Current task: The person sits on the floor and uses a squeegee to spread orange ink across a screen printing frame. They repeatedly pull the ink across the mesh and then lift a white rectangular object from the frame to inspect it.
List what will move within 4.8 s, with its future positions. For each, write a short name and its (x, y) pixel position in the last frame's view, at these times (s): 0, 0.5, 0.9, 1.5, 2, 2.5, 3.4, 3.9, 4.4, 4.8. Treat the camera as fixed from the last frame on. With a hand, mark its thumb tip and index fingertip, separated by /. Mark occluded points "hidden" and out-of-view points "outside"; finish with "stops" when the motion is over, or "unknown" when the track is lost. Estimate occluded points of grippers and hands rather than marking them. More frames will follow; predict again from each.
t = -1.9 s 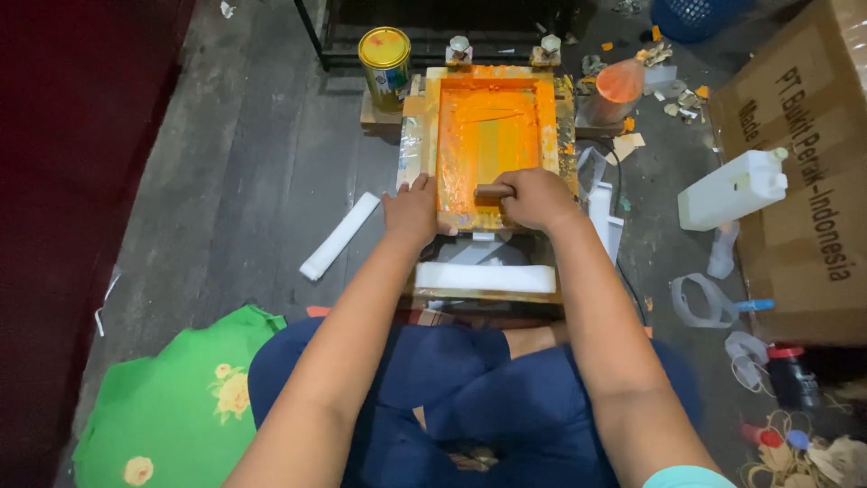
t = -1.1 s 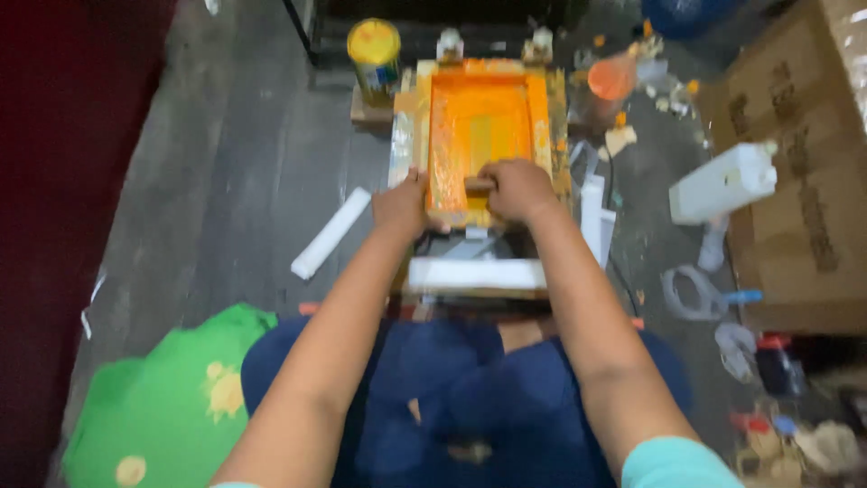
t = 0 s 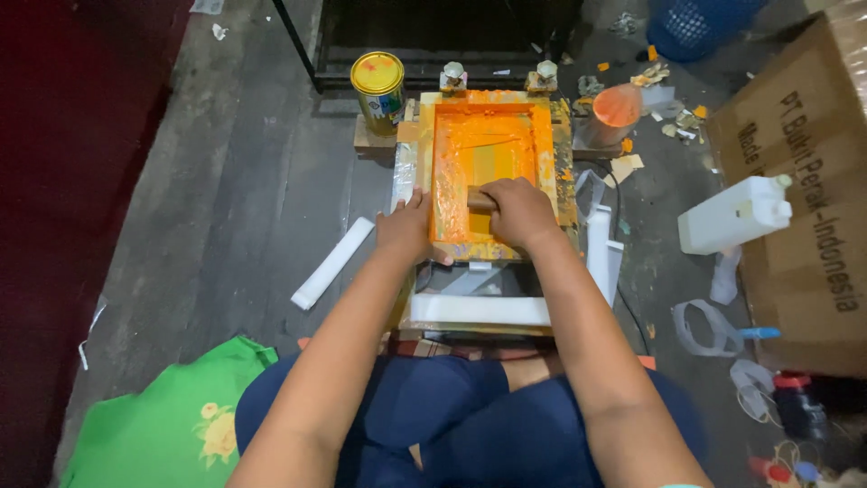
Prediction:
wooden squeegee: (485, 199) (490, 229) (490, 189) (484, 231) (488, 200) (481, 203) (482, 184) (482, 229) (484, 196) (481, 191)
left hand: (448, 264)/(430, 194) (444, 254)/(427, 214) (452, 266)/(429, 192) (446, 257)/(427, 212) (449, 263)/(430, 199) (451, 265)/(429, 193) (453, 267)/(429, 185) (445, 258)/(428, 213) (452, 263)/(431, 196) (452, 266)/(429, 187)
right hand: (499, 212)/(480, 193) (503, 234)/(488, 222) (506, 199)/(487, 183) (495, 238)/(479, 223) (501, 208)/(485, 197) (495, 210)/(476, 196) (499, 193)/(479, 181) (496, 238)/(479, 220) (500, 203)/(485, 197) (492, 203)/(478, 184)

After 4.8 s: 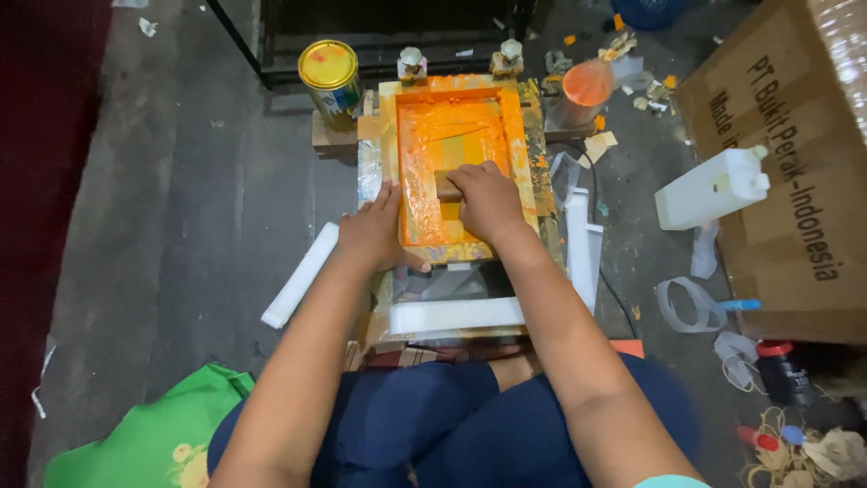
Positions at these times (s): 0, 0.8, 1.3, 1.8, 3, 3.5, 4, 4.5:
wooden squeegee: (452, 186) (538, 270) (523, 229) (515, 232) (517, 224) (522, 211) (522, 209) (520, 225)
translucent white strip: hidden hidden hidden hidden hidden (457, 237) (443, 253) (440, 308)
left hand: (429, 271)/(397, 186) (426, 302)/(403, 259) (421, 295)/(401, 261) (418, 294)/(399, 263) (453, 289)/(458, 282) (455, 266)/(458, 258) (427, 286)/(435, 271) (376, 319)/(390, 308)
right hand: (466, 198)/(449, 179) (559, 282)/(537, 256) (533, 250)/(526, 212) (505, 259)/(515, 210) (500, 242)/(507, 201) (505, 230)/(517, 197) (507, 230)/(522, 196) (506, 242)/(512, 210)

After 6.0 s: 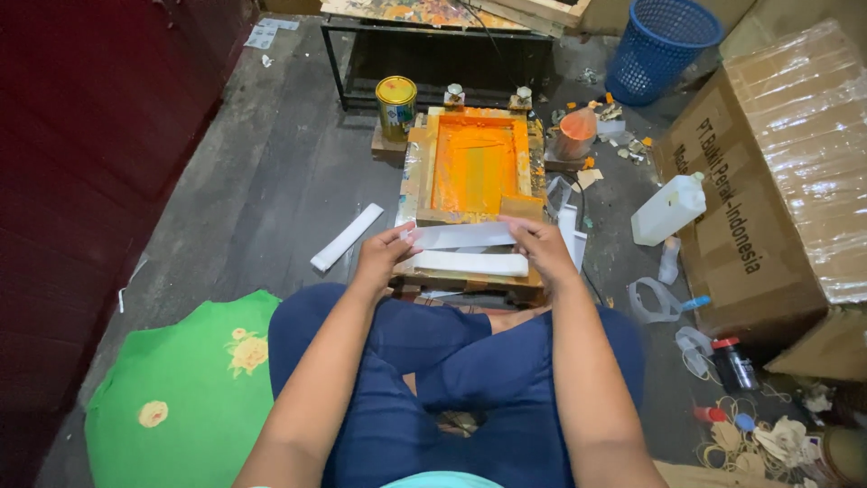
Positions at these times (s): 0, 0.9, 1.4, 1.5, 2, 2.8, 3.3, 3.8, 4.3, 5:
translucent white strip: (462, 236) (492, 232) (493, 238) (493, 237) (491, 235) (446, 218) (431, 215) (433, 213) (427, 219) (460, 218)
left hand: (412, 240)/(411, 222) (436, 232)/(431, 225) (444, 235)/(440, 231) (446, 238)/(441, 232) (441, 232)/(437, 231) (392, 212)/(391, 209) (377, 211)/(374, 210) (412, 215)/(409, 225) (428, 219)/(430, 223) (404, 219)/(400, 212)
right hand: (513, 227)/(506, 218) (481, 224)/(473, 229) (453, 227)/(446, 236) (452, 230)/(443, 226) (462, 226)/(452, 219) (483, 217)/(479, 208) (487, 215)/(475, 205) (492, 219)/(486, 209) (484, 223)/(488, 218) (511, 220)/(514, 214)

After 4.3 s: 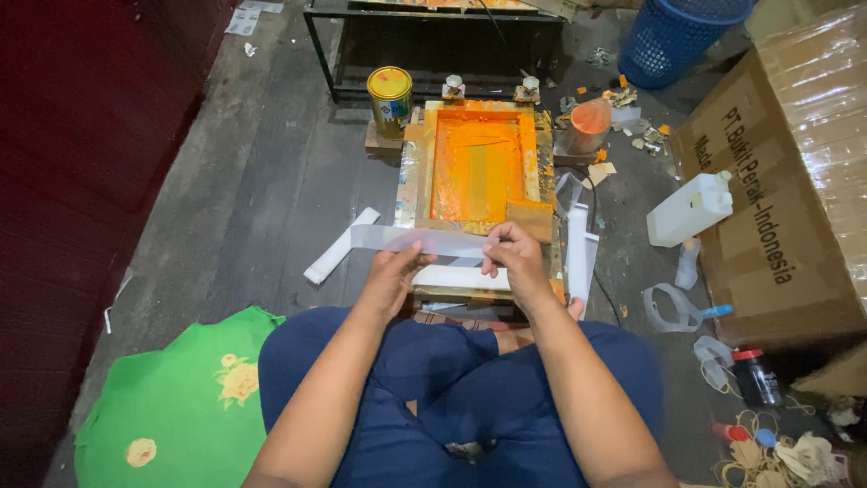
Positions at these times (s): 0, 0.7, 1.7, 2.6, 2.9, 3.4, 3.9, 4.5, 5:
translucent white strip: (421, 241) (458, 238) (470, 237) (488, 255) (499, 273) (490, 265) (468, 255) (448, 246) (446, 244)
left hand: (423, 243)/(425, 245) (397, 240)/(393, 231) (403, 247)/(404, 232) (421, 260)/(420, 245) (435, 275)/(437, 258) (427, 265)/(426, 253) (404, 251)/(399, 239) (387, 243)/(382, 233) (386, 242)/(378, 231)
right hand: (484, 244)/(488, 238) (514, 240)/(518, 232) (522, 238)/(533, 213) (465, 255)/(459, 243) (446, 267)/(438, 251) (454, 260)/(448, 246) (470, 253)/(463, 239) (481, 244)/(478, 230) (497, 240)/(489, 226)

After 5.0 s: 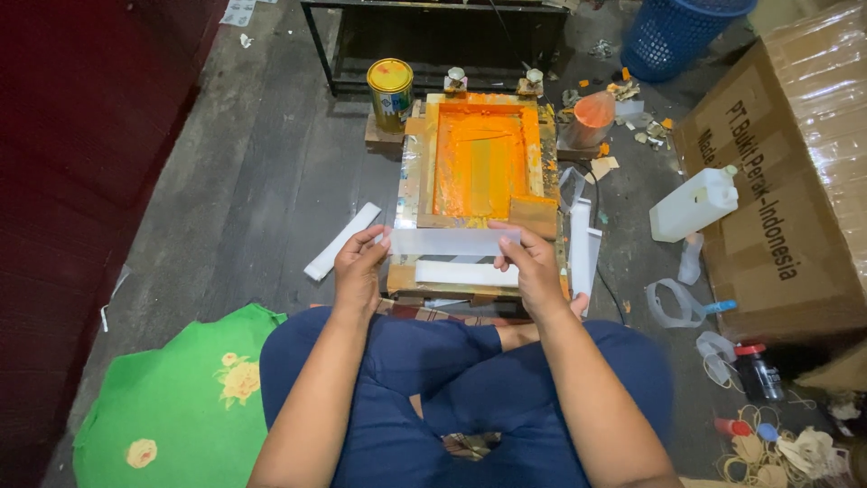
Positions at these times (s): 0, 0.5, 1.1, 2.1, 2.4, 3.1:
translucent white strip: (451, 241) (452, 241) (452, 241) (452, 239) (452, 240) (422, 258)
left hand: (390, 240)/(382, 229) (390, 241)/(384, 229) (390, 239)/(378, 232) (387, 237)/(375, 222) (395, 240)/(395, 221) (427, 259)/(432, 234)
right hand: (503, 238)/(495, 223) (513, 236)/(505, 222) (516, 236)/(517, 229) (521, 235)/(522, 229) (518, 236)/(519, 229) (486, 257)/(486, 246)

